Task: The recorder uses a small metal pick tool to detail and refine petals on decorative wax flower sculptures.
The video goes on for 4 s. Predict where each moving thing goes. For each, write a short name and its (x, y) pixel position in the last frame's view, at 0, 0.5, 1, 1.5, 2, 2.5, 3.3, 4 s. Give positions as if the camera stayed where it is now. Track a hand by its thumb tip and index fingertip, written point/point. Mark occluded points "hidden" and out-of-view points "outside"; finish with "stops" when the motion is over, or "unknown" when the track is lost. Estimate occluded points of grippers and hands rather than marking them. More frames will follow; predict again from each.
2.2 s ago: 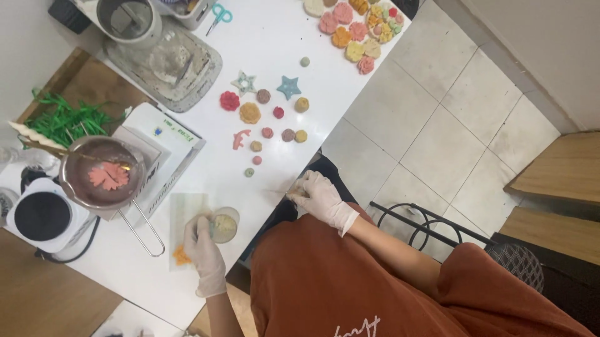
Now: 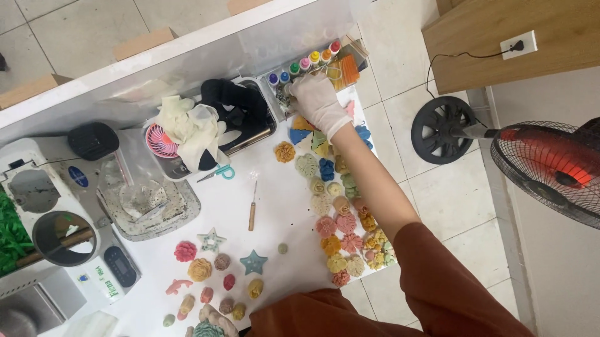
thin candle wick: hidden (304, 82) (311, 163) outside outside outside outside outside
right hand: (293, 100)/(291, 94) (305, 89)/(303, 84) (328, 157)/(320, 157) outside outside outside outside outside

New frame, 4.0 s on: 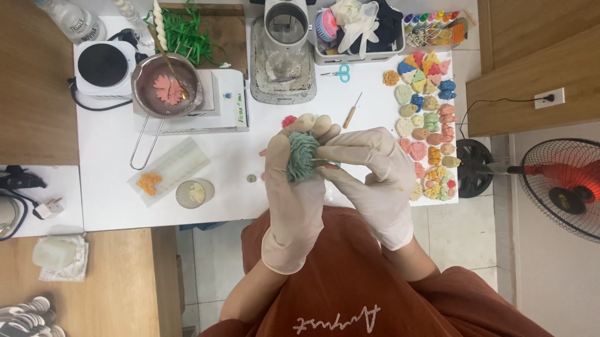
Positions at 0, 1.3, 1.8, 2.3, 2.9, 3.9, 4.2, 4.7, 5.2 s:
teal wax flower: (301, 156) (303, 136) (305, 136) (306, 137) (309, 137) (310, 141) (314, 139) (321, 146) (319, 162)
thin candle wick: (318, 161) (316, 148) (317, 148) (321, 147) hidden hidden hidden hidden hidden
left hand: (278, 141)/(309, 127) (289, 135)/(303, 114) (293, 135)/(310, 115) (287, 129)/(314, 113) (292, 129)/(320, 116) (293, 128)/(321, 119) (307, 127)/(331, 118) (328, 143)/(323, 134) (309, 151)/(324, 143)
right hand: (318, 173)/(327, 152) (315, 151)/(326, 146) (315, 151)/(328, 148) (317, 159)/(329, 135) (317, 159)/(324, 140) (314, 155)/(323, 145) (332, 170)/(356, 125) (316, 181)/(317, 120) (311, 193)/(313, 139)

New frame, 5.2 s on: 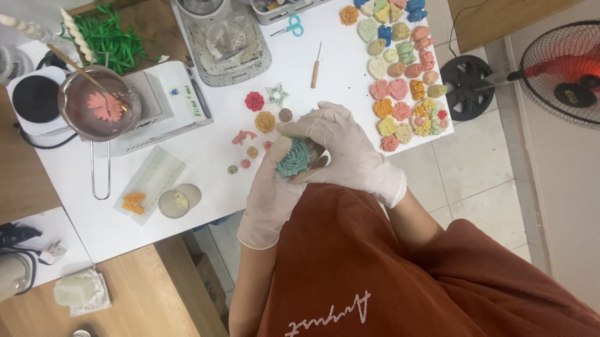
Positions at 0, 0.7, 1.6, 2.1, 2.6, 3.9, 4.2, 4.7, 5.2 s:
wooden-handled metal pick: (316, 67) (316, 67) (316, 67) (316, 67) (316, 67) (316, 67) (316, 67) (332, 68) (362, 58)
teal wax flower: (293, 156) (363, 143) (371, 49) (371, 49) (383, 42) (371, 30) stops
yellow-orange wax flower: (265, 122) (265, 122) (265, 122) (265, 122) (265, 122) (290, 134) (296, 154) (307, 195) (309, 195)
left hand: (284, 141)/(298, 125) (343, 140)/(358, 133) (338, 158)/(347, 151) (357, 144)/(365, 137) (342, 162)/(348, 150) (266, 150)/(277, 144) (295, 147)/(301, 138) (299, 190)/(307, 172) (295, 199)/(302, 183)
right hand: (300, 184)/(284, 127) (369, 165)/(362, 114) (368, 62)/(374, 28) (368, 61)/(375, 27) (370, 60)/(385, 24) (285, 147)/(306, 127) (305, 161)/(313, 135) (335, 74)/(349, 73) (369, 73)/(372, 61)

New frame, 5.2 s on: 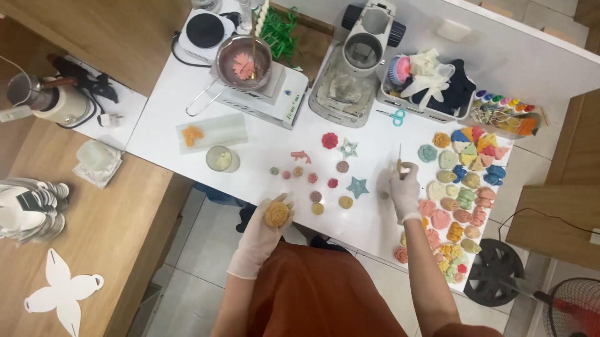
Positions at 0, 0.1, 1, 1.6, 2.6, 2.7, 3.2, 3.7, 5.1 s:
wooden-handled metal pick: (399, 163) (403, 172) (238, 175) (209, 171) (197, 156) (198, 162) (204, 161) (209, 161) (211, 156)
yellow-orange wax flower: (277, 214) (264, 202) (172, 119) (172, 115) (181, 116) (185, 119) stops
left hand: (264, 202)/(279, 197) (260, 187)/(280, 186) (196, 114)/(214, 124) (199, 112)/(221, 125) (203, 110)/(224, 123) (207, 114)/(225, 125) (210, 115)/(222, 124) (211, 118)/(215, 123) (211, 115)/(220, 120)
right hand: (394, 172)/(403, 167) (395, 180)/(396, 168) (217, 154)/(226, 152) (186, 146)/(189, 144) (174, 136)/(181, 127) (176, 138)/(190, 127) (179, 149)/(194, 142) (191, 154)/(201, 154) (196, 149)/(199, 162)

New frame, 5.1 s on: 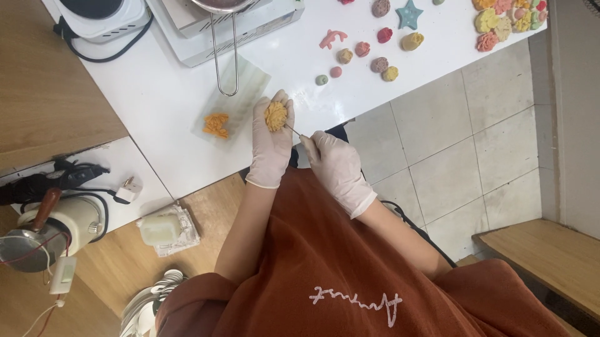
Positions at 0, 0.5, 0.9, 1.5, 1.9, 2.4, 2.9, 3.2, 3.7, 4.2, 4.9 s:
right hand: (302, 140)/(315, 147) (303, 140)/(316, 145) (301, 139)/(315, 145) (301, 140)/(313, 142) (302, 139)/(315, 144) (302, 139)/(316, 146) (302, 150)/(311, 132) (307, 145)/(313, 145) (303, 145)/(314, 151) (302, 143)/(314, 150) (299, 141)/(310, 146)

